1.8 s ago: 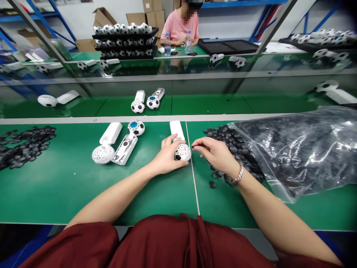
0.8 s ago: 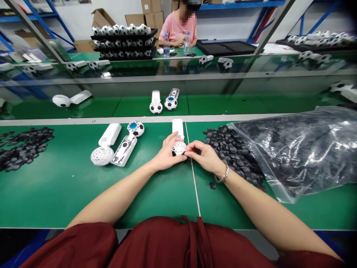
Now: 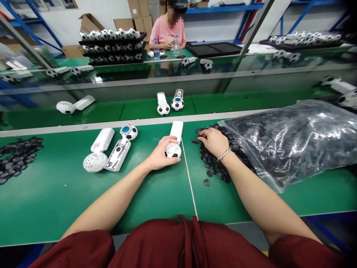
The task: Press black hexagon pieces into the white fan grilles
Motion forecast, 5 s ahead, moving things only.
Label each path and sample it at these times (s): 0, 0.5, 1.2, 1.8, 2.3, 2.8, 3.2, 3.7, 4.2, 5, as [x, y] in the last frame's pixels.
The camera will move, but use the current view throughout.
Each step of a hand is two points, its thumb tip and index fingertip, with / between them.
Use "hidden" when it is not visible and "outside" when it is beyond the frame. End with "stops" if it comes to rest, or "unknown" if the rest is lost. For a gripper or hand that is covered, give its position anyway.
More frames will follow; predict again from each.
white soccer-ball handheld fan: [175, 141] [175, 143] [174, 144] [174, 143] [176, 135] [157, 92] stops
white soccer-ball handheld fan: [75, 105] [75, 105] [75, 105] [75, 105] [75, 105] [123, 99] [127, 101] [164, 150] [171, 147] [169, 146]
black hexagon piece: hidden [192, 139] [181, 150] [178, 152] [180, 145] hidden hidden hidden hidden hidden
black hexagon piece: hidden hidden hidden hidden hidden hidden hidden hidden [187, 145] [180, 151]
left hand: [179, 161]/[179, 144] [174, 160]/[178, 142] [174, 159]/[177, 143] [179, 156]/[176, 144] [179, 147]/[179, 134] [142, 99]/[138, 92] [133, 105]/[128, 96] [166, 179]/[174, 154] [184, 154]/[177, 138] [182, 154]/[178, 137]
right hand: [200, 137]/[201, 137] [194, 141]/[191, 139] [183, 152]/[181, 152] [179, 152]/[180, 152] [182, 146]/[185, 141] [196, 140]/[196, 138] [193, 144]/[192, 144] [195, 141]/[193, 142] [189, 146]/[188, 145] [181, 149]/[182, 140]

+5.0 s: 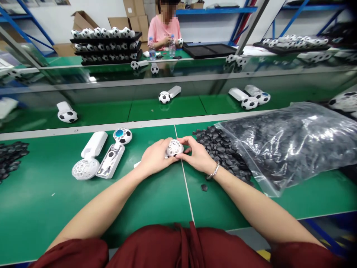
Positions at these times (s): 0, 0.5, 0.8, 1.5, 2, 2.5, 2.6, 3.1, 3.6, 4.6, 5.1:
white soccer-ball handheld fan: [165, 153] [158, 150] [157, 149] [155, 148] [162, 149] [163, 149] [163, 149] [161, 151] [161, 152] [166, 147] [162, 148]
black hexagon piece: [176, 156] [170, 157] [169, 156] [167, 154] [167, 154] hidden hidden hidden hidden hidden hidden
black hexagon piece: hidden hidden [190, 133] [178, 156] [179, 155] [174, 160] [172, 160] [169, 159] [169, 159] hidden hidden
black hexagon piece: hidden hidden hidden hidden hidden hidden hidden [182, 152] [181, 153] [178, 157] [169, 159]
left hand: [179, 158]/[174, 140] [163, 153]/[177, 138] [163, 155]/[176, 139] [181, 161]/[177, 142] [180, 160]/[177, 142] [178, 165]/[179, 145] [178, 166]/[180, 146] [173, 165]/[181, 147] [172, 166]/[181, 147] [180, 163]/[181, 149] [170, 165]/[176, 148]
right hand: [177, 154]/[179, 143] [195, 133]/[194, 133] [190, 134]/[189, 135] [181, 155]/[181, 156] [180, 153]/[183, 148] [196, 135]/[196, 138] [194, 135]/[194, 137] [185, 154]/[183, 153] [185, 155]/[182, 154] [193, 130]/[194, 130] [197, 129]/[196, 130]

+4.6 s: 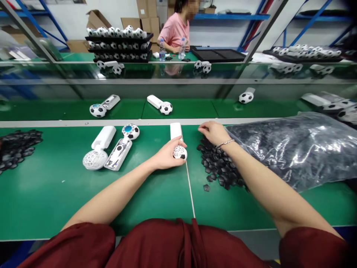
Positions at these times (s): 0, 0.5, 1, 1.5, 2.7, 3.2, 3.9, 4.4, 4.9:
white soccer-ball handheld fan: [178, 144] [176, 144] [171, 143] [173, 142] [248, 109] stops
white soccer-ball fan with open handle and blue centre: [123, 147] [123, 147] [123, 147] [123, 147] [123, 146] [149, 156] [161, 154] [167, 160] [165, 160]
black hexagon piece: [183, 156] [174, 157] [165, 152] [164, 152] hidden hidden hidden hidden hidden
black hexagon piece: hidden hidden [179, 149] [173, 152] hidden hidden hidden hidden hidden
black hexagon piece: hidden hidden hidden hidden hidden [191, 136] [186, 132] [185, 154] [178, 156]
left hand: [185, 163]/[187, 149] [175, 163]/[181, 147] [169, 157]/[172, 142] [173, 156]/[173, 143] [136, 134]/[126, 116] [159, 161]/[158, 136] [167, 156]/[167, 135] [177, 161]/[173, 138] [180, 161]/[177, 141]
right hand: [199, 131]/[200, 132] [202, 131]/[201, 132] [180, 150]/[180, 150] [174, 152]/[173, 152] [202, 147]/[200, 146] [204, 149]/[203, 150] [186, 133]/[184, 133] [187, 155]/[187, 155] [181, 158]/[179, 154]

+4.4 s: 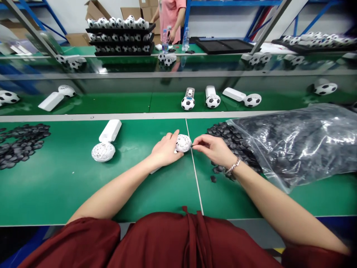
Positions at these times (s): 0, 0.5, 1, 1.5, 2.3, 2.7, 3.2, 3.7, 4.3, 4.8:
white soccer-ball fan with open handle and blue centre: [173, 152] [172, 151] [173, 152] [171, 144] [173, 140] [171, 140] [172, 139] [174, 140] [180, 140] [181, 141]
black hexagon piece: [192, 146] [185, 148] [185, 150] [180, 151] [177, 149] [175, 147] [177, 147] [178, 149] hidden hidden
black hexagon piece: hidden hidden hidden hidden [189, 152] [188, 150] [189, 149] [189, 151] [177, 156] [177, 155]
left hand: [183, 153]/[178, 130] [187, 153]/[183, 133] [182, 153]/[181, 133] [173, 148]/[187, 136] [190, 158]/[187, 137] [188, 156]/[186, 138] [191, 155]/[187, 138] [191, 158]/[187, 138] [180, 159]/[190, 142] [183, 161]/[193, 145]
right hand: [193, 147]/[194, 147] [187, 149]/[186, 145] [198, 141]/[199, 138] [208, 147]/[206, 149] [191, 152]/[191, 153] [188, 152]/[193, 151] [191, 151]/[193, 150] [208, 144]/[208, 145] [207, 149]/[201, 149] [191, 154]/[188, 153]

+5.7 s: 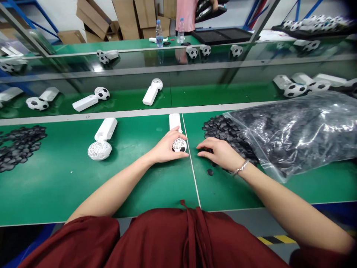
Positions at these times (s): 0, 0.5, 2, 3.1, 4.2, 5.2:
white soccer-ball fan with open handle and blue centre: [177, 135] [176, 136] [174, 134] [231, 84] stops
white soccer-ball handheld fan: [152, 92] [152, 92] [152, 92] [152, 92] [169, 136] [172, 148]
black hexagon piece: [182, 149] [172, 150] hidden hidden hidden hidden
black hexagon piece: hidden [199, 154] [174, 145] hidden hidden hidden
black hexagon piece: hidden hidden hidden hidden [204, 143] [191, 146]
left hand: [185, 156]/[187, 141] [174, 155]/[179, 138] [176, 150]/[177, 139] [199, 94]/[193, 87] [165, 151]/[162, 131] [181, 152]/[182, 129]
right hand: [197, 153]/[197, 151] [202, 154]/[201, 156] [175, 146]/[176, 147] [215, 147]/[213, 139] [208, 142]/[207, 143] [194, 146]/[190, 144]

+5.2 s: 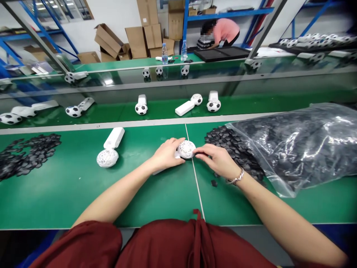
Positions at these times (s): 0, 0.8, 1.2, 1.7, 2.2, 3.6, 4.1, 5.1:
white soccer-ball handheld fan: [176, 156] [175, 153] [175, 153] [177, 154] [176, 153] [171, 144] stops
black hexagon piece: [194, 154] [188, 157] [188, 157] [189, 155] [189, 155] [176, 152] stops
black hexagon piece: hidden hidden hidden hidden hidden [192, 146] [193, 151] [187, 153]
left hand: [184, 160]/[186, 138] [190, 160]/[188, 142] [190, 160]/[187, 140] [190, 159]/[187, 141] [190, 158]/[187, 141] [177, 157]/[187, 139] unknown
right hand: [197, 155]/[193, 153] [190, 157]/[193, 147] [190, 157]/[192, 145] [191, 156]/[193, 145] [191, 156]/[191, 145] [194, 150]/[191, 147] [196, 151]/[192, 151] [188, 154]/[188, 154]

